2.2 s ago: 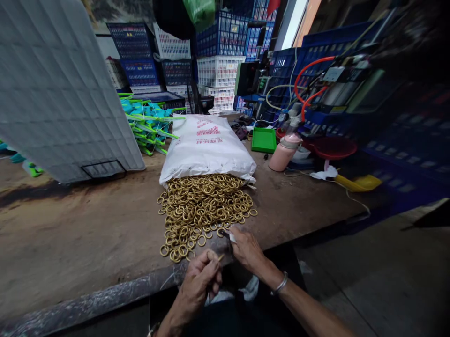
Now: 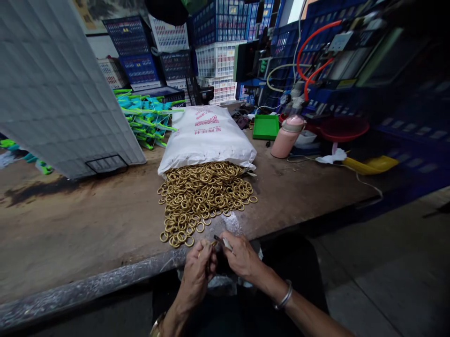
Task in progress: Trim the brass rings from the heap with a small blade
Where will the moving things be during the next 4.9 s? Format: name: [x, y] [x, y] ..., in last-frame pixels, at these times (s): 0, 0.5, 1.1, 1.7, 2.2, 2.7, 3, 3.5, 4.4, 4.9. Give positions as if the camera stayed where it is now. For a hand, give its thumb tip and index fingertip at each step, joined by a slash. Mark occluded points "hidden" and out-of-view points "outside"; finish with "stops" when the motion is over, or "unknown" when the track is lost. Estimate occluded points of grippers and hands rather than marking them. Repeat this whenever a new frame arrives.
small blade with white-wrapped handle: [223, 242] [219, 249] [205, 233] [202, 227] [225, 222] [230, 222] [233, 225] [227, 231] [216, 231] [189, 240]
brass ring: [213, 244] [210, 248] [217, 279] hidden hidden hidden hidden hidden hidden hidden
brass ring: hidden hidden hidden hidden [216, 235] [220, 236] [222, 242] [214, 243] [205, 253] hidden
left hand: [212, 243]/[211, 250] [211, 246]/[211, 255] [221, 263]/[223, 268] [218, 263]/[220, 265] [212, 245]/[215, 262] [227, 268]/[229, 261] [220, 255]/[219, 243] [217, 242]/[218, 253] [199, 249]/[202, 260] [163, 230]/[165, 238]
right hand: [224, 245]/[219, 248] [225, 255]/[219, 255] [212, 237]/[205, 230] [206, 231]/[204, 226] [220, 233]/[218, 229] [223, 232]/[221, 230] [224, 235]/[223, 236] [215, 238]/[218, 243] [225, 237]/[218, 234] [200, 241]/[190, 234]

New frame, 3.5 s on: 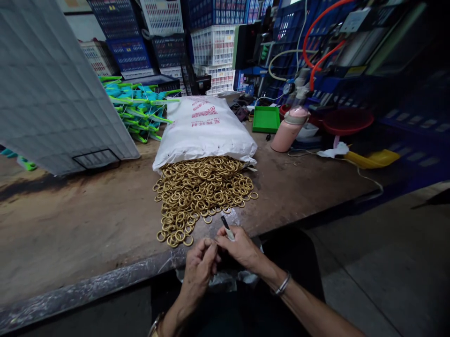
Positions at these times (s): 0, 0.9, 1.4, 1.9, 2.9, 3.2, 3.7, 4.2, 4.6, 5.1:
small blade with white-wrapped handle: [227, 229] [216, 228] [187, 239] [216, 219] [226, 236] [225, 232] [224, 226] [216, 244] [215, 244] [219, 220]
brass ring: [214, 242] [205, 254] hidden hidden hidden hidden hidden hidden hidden hidden
brass ring: hidden hidden hidden [211, 224] [212, 242] [212, 239] [211, 241] [206, 243] stops
left hand: [218, 243]/[219, 253] [199, 251]/[202, 261] [159, 230]/[162, 238] [182, 211]/[185, 217] [212, 239]/[213, 247] [214, 240]/[216, 249] [208, 243]/[211, 251] [207, 242]/[206, 250] [207, 244]/[207, 255] [203, 246]/[211, 252]
right hand: [216, 238]/[219, 242] [225, 235]/[218, 232] [199, 240]/[189, 233] [219, 223]/[213, 222] [214, 235]/[218, 244] [214, 233]/[217, 243] [215, 232]/[215, 243] [224, 250]/[213, 245] [226, 251]/[215, 243] [223, 223]/[222, 218]

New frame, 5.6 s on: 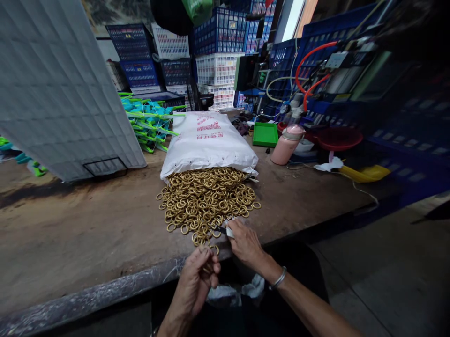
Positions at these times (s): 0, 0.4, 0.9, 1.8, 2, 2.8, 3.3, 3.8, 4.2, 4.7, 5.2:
small blade with white-wrapped handle: [226, 231] [225, 241] [223, 239] [218, 250] [227, 235] [222, 226] [219, 239] [217, 231] [219, 234] [218, 232] [219, 237]
brass ring: hidden [213, 248] [212, 245] [209, 252] [207, 256] [189, 272] hidden hidden hidden hidden hidden
brass ring: hidden hidden hidden hidden [212, 250] [212, 250] [210, 244] [208, 245] stops
left hand: [210, 249]/[211, 253] [213, 245]/[214, 247] [215, 246]/[215, 256] [210, 250]/[209, 262] [204, 254]/[204, 266] [195, 244]/[197, 249] [210, 244]/[212, 251] [209, 243]/[210, 248] [209, 241]/[211, 248] [204, 243]/[209, 253] [205, 242]/[209, 254]
right hand: [232, 234]/[227, 233] [215, 245]/[218, 252] [212, 240]/[215, 249] [229, 256]/[217, 250] [235, 242]/[227, 239] [228, 230]/[223, 228] [215, 243]/[214, 245] [209, 233]/[212, 249] [206, 234]/[212, 243] stops

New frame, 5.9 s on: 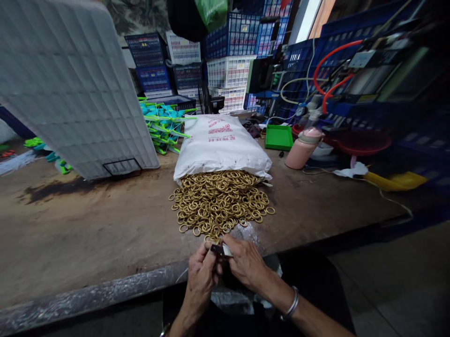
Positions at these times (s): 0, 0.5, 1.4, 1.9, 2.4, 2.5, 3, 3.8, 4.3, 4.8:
small blade with white-wrapped handle: [223, 250] [233, 237] [230, 243] [233, 241] [222, 253] [223, 250] [235, 242] [227, 250] [229, 243] [225, 249]
brass ring: hidden hidden [218, 251] [219, 251] [214, 256] [214, 253] [175, 256] [180, 259] hidden hidden
brass ring: hidden [227, 255] [227, 255] [227, 255] [227, 255] [227, 255] [227, 255] [221, 252] [218, 249] [213, 250]
left hand: [217, 246]/[219, 255] [219, 249]/[222, 258] [220, 253]/[223, 262] [217, 254]/[220, 260] [217, 252]/[218, 259] [216, 252]/[218, 258] [177, 239]/[178, 245] [182, 242]/[186, 239] [196, 243]/[198, 249] [211, 249]/[212, 260]
right hand: [233, 255]/[221, 248] [241, 246]/[232, 241] [220, 239]/[221, 254] [221, 238]/[224, 252] [233, 259]/[222, 252] [237, 254]/[225, 247] [243, 248]/[236, 246] [229, 254]/[229, 250] [222, 245]/[226, 250] [216, 249]/[220, 253]

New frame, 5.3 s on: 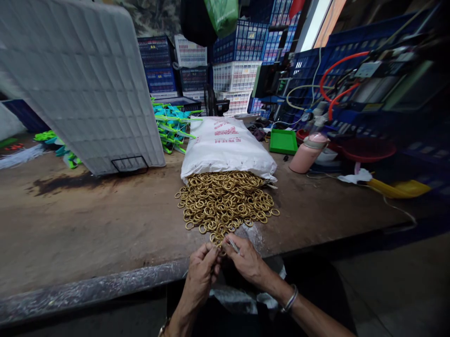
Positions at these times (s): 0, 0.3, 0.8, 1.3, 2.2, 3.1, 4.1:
small blade with white-wrapped handle: [233, 244] [235, 241] [236, 242] [237, 246] [246, 240] [243, 240] [237, 239]
brass ring: [221, 248] [221, 250] [222, 249] [225, 250] [236, 255] [233, 248] [247, 273]
left hand: [219, 246]/[218, 256] [218, 245]/[218, 255] [218, 246]/[219, 256] [226, 249]/[225, 257] [234, 259]/[238, 254] [234, 249]/[236, 262] [247, 269]/[246, 285]
right hand: [222, 242]/[224, 252] [223, 241]/[225, 251] [225, 241]/[228, 253] [227, 243]/[228, 251] [237, 252]/[234, 252] [235, 242]/[237, 252] [246, 247]/[238, 241]

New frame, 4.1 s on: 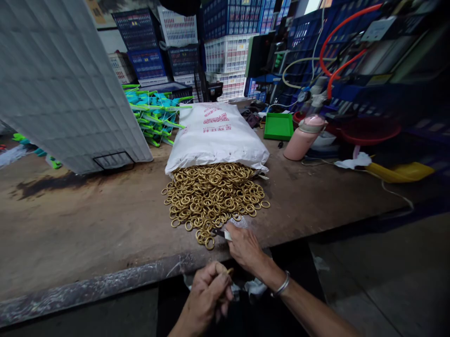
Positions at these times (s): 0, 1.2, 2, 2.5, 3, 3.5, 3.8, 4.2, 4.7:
small blade with white-wrapped handle: [224, 234] [237, 226] [241, 232] [238, 237] [240, 227] [237, 231] [235, 237] [239, 236] [226, 248]
brass ring: [210, 243] [226, 234] [228, 243] [227, 241] [228, 243] [225, 243] [224, 245] [227, 248] [219, 251]
left hand: [227, 269]/[227, 285] [223, 250]/[222, 238] [227, 240]/[227, 243] [226, 239]/[226, 246] [229, 242]/[228, 240] [225, 243]/[226, 250] [226, 246]/[226, 251] [226, 248]/[227, 253] [222, 249]/[223, 257]
right hand: [233, 242]/[226, 236] [228, 229]/[230, 235] [230, 235]/[233, 245] [229, 234]/[229, 241] [229, 235]/[229, 240] [227, 235]/[232, 249] [224, 240]/[229, 249] [230, 237]/[233, 249] [238, 253]/[229, 247]

